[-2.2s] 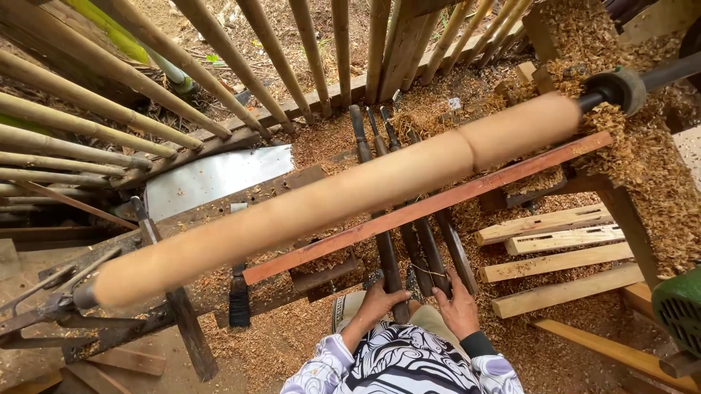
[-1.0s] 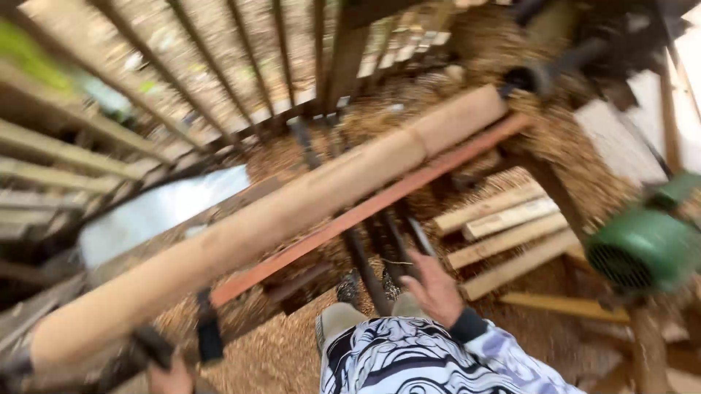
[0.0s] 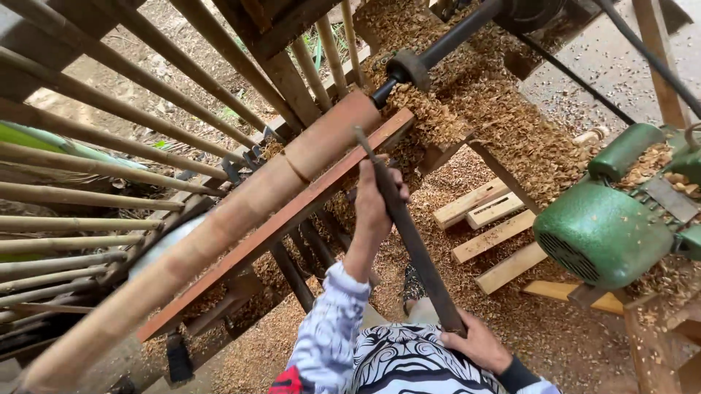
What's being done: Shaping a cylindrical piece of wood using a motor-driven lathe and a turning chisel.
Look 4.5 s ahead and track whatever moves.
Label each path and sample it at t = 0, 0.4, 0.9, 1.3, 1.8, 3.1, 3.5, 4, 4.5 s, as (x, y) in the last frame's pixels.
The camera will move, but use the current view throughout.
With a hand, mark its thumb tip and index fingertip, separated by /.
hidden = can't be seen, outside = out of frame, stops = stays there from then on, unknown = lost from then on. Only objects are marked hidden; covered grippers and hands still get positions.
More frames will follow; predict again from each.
long dark-handled turning chisel: (407, 232) (428, 244) (423, 243) (425, 240) (429, 246) (417, 249) (415, 247) (415, 251) (398, 238)
left hand: (359, 169)/(382, 162) (382, 152)/(401, 151) (382, 151)/(403, 155) (384, 150)/(408, 156) (381, 150)/(405, 159) (364, 159)/(387, 171) (364, 156)/(393, 163) (362, 161)/(386, 170) (345, 158)/(373, 163)
right hand: (440, 344)/(439, 315) (464, 344)/(467, 313) (452, 352)/(463, 315) (452, 351)/(464, 315) (457, 349)/(469, 310) (455, 353)/(465, 313) (449, 350)/(459, 311) (451, 350)/(458, 312) (442, 349)/(449, 306)

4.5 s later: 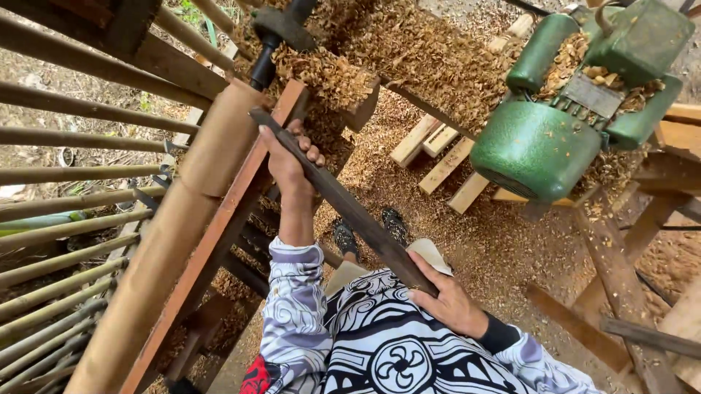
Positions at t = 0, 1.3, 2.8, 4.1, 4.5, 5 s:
long dark-handled turning chisel: (340, 200) (369, 212) (366, 214) (360, 220) (364, 227) (363, 226)
left hand: (260, 129)/(299, 123) (289, 125)/(327, 125) (279, 138)/(314, 130) (274, 147)/(314, 141) (274, 159)/(304, 147) (274, 154)/(313, 147)
right hand: (410, 296)/(412, 251) (419, 296)/(426, 255) (428, 298)/(431, 258) (424, 304)/(426, 260) stops

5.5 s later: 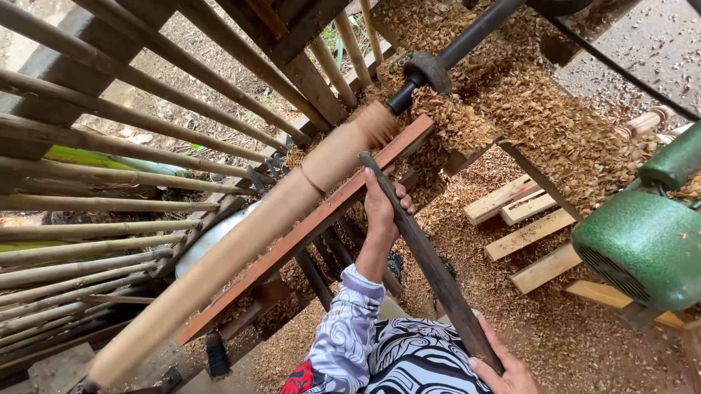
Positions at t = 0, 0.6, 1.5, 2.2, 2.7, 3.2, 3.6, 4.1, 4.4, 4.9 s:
long dark-handled turning chisel: (427, 260) (423, 255) (421, 258) (422, 263) (428, 269) (425, 267) (427, 277) stops
left hand: (365, 172)/(393, 168) (363, 167)/(396, 169) (359, 171)/(393, 173) (358, 177)/(391, 176) (361, 180)/(388, 174) (363, 177)/(397, 177) (362, 184)/(389, 180) (364, 183)/(396, 182) (367, 176)/(402, 180) (363, 185)/(391, 182)
right hand: (472, 359)/(482, 316) (465, 354)/(476, 313) (469, 359)/(476, 317) (473, 366)/(480, 319) (477, 369)/(485, 324) (470, 369)/(478, 322) (473, 371)/(484, 328) (468, 375)/(477, 326) (466, 372)/(476, 327) (475, 375)/(482, 326)

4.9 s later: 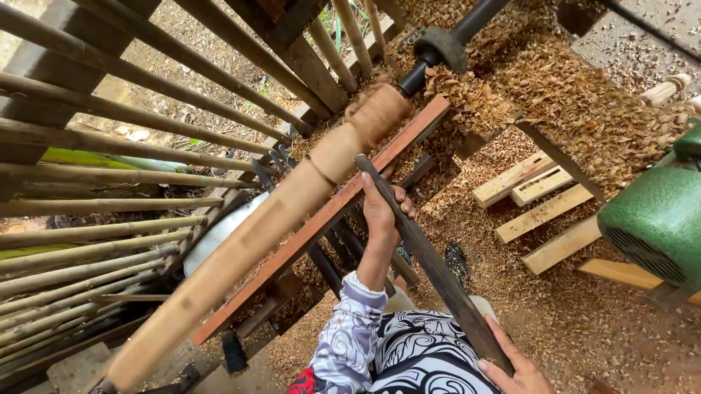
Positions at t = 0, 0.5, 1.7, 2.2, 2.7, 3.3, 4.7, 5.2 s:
left hand: (361, 176)/(390, 172) (364, 171)/(399, 171) (360, 168)/(392, 166) (358, 168)/(390, 164) (355, 169)/(386, 164) (354, 166)/(390, 166) (350, 176)/(380, 167) (347, 171)/(386, 168)
right hand: (482, 362)/(487, 314) (479, 358)/(487, 313) (473, 350)/(482, 305) (472, 351)/(480, 306) (477, 347)/(485, 301) stops

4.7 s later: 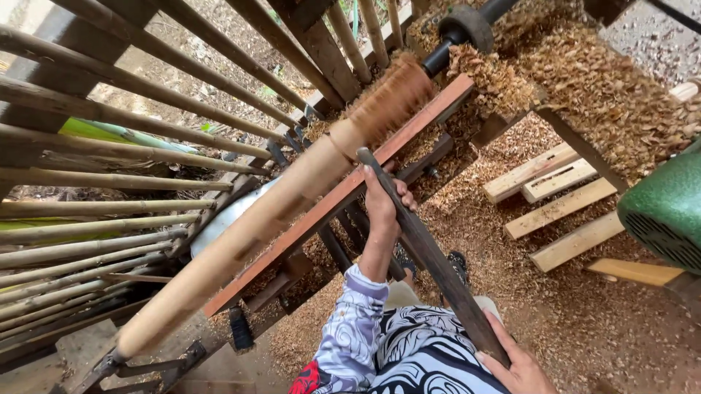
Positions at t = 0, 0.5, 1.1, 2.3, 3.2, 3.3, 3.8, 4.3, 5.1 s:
long dark-handled turning chisel: (429, 255) (429, 256) (428, 266) stops
left hand: (365, 172)/(394, 168) (362, 168)/(399, 170) (360, 178)/(390, 176) (362, 180)/(396, 181) (363, 182)/(397, 182) (363, 181)/(398, 182) (360, 185)/(391, 183) (360, 179)/(395, 184) (365, 186)/(395, 193)
right hand: (481, 357)/(488, 312) (478, 355)/(483, 310) (481, 365)/(486, 316) (479, 369)/(483, 321) (479, 374)/(483, 326) (478, 374)/(481, 326) (482, 376)/(484, 327) (477, 375)/(482, 328) (482, 379)/(486, 329)

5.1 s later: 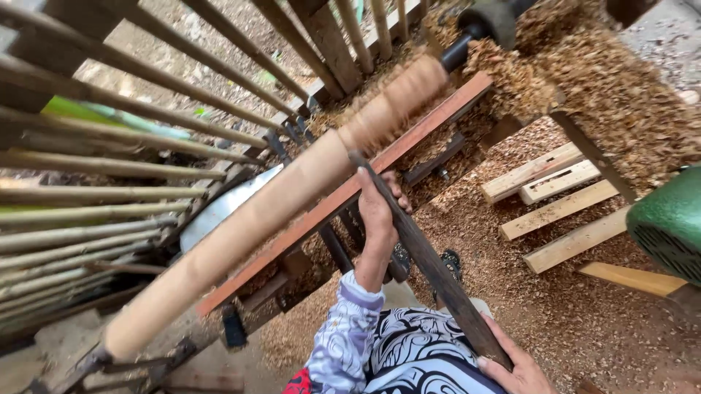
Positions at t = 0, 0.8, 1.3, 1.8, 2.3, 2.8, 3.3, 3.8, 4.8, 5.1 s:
long dark-handled turning chisel: (427, 257) (471, 240) (466, 237) (466, 240) (465, 241) (464, 240) (460, 244) (458, 247) (467, 237) (467, 237)
left hand: (361, 175)/(393, 181) (426, 137)/(446, 148) (413, 135)/(430, 151) (409, 141)/(426, 155) (408, 143)/(425, 158) (405, 145)/(422, 158) (400, 148)/(417, 162) (395, 154)/(412, 168) (413, 137)/(428, 151) (410, 137)/(426, 152)
right hand: (482, 361)/(486, 313) (511, 359)/(526, 330) (522, 357)/(535, 324) (526, 360)/(537, 324) (527, 362)/(537, 323) (529, 358)/(539, 324) (528, 363)/(535, 328) (529, 364)/(538, 327) (527, 360)/(540, 325) (528, 357)/(538, 321)

